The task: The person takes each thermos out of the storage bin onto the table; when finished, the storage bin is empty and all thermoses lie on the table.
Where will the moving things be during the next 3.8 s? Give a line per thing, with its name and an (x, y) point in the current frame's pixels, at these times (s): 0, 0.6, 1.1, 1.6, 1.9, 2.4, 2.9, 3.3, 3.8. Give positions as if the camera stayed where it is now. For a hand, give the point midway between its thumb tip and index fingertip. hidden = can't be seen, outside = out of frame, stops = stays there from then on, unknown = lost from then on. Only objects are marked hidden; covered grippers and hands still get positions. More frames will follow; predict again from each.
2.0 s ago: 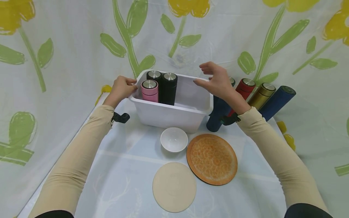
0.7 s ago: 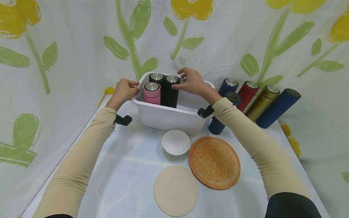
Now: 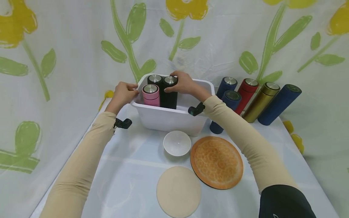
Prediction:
dark green thermos with steel lid: (170, 93) (172, 94) (181, 89) (188, 87) (195, 89) (202, 93) (213, 96) (224, 99) (245, 107)
right hand: (167, 83) (168, 84) (181, 76) (192, 76) (201, 82) (212, 88) (225, 94) (239, 98) (265, 108)

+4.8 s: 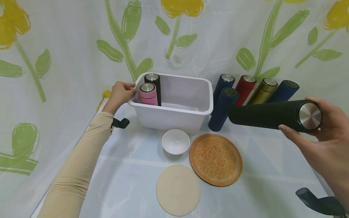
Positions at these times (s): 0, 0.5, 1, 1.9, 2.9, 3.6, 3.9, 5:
dark green thermos with steel lid: (274, 115) (268, 118) (259, 118) (247, 116) (245, 112) (244, 111) (244, 112) (244, 118)
right hand: (294, 114) (283, 114) (267, 110) (255, 106) (254, 98) (252, 97) (253, 97) (263, 91)

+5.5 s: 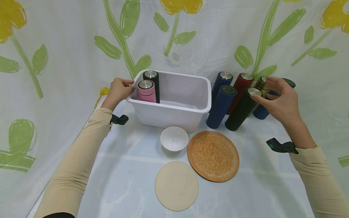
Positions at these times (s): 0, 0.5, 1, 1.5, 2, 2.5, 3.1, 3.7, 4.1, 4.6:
right hand: (259, 85) (253, 87) (243, 83) (219, 82) (197, 85) (184, 86) (170, 89) (158, 92) (152, 91) (144, 87)

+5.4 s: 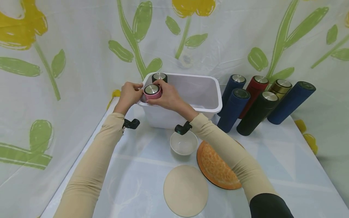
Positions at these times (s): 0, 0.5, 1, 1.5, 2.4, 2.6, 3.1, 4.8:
pink thermos: (153, 94) (155, 94) (166, 95) (177, 91) (196, 86) (202, 85) (222, 82) (302, 113)
right hand: (149, 93) (151, 93) (162, 91) (175, 85) (200, 78) (207, 78) (234, 78) (327, 114)

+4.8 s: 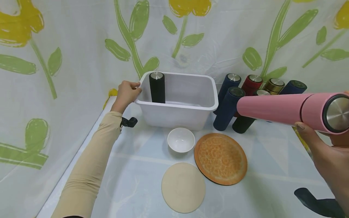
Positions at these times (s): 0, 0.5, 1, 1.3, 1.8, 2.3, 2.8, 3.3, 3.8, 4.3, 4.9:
pink thermos: hidden (308, 110) (319, 110) (324, 111) (309, 110) (288, 112) (277, 115) (276, 113) (274, 111) (275, 111) (277, 114)

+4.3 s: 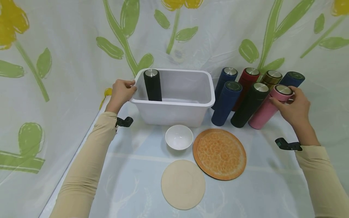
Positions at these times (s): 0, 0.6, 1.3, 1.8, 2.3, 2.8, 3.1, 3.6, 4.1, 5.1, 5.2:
right hand: (281, 93) (288, 94) (281, 91) (263, 90) (244, 90) (222, 90) (211, 88) (197, 85) (184, 82) (164, 79) (161, 79)

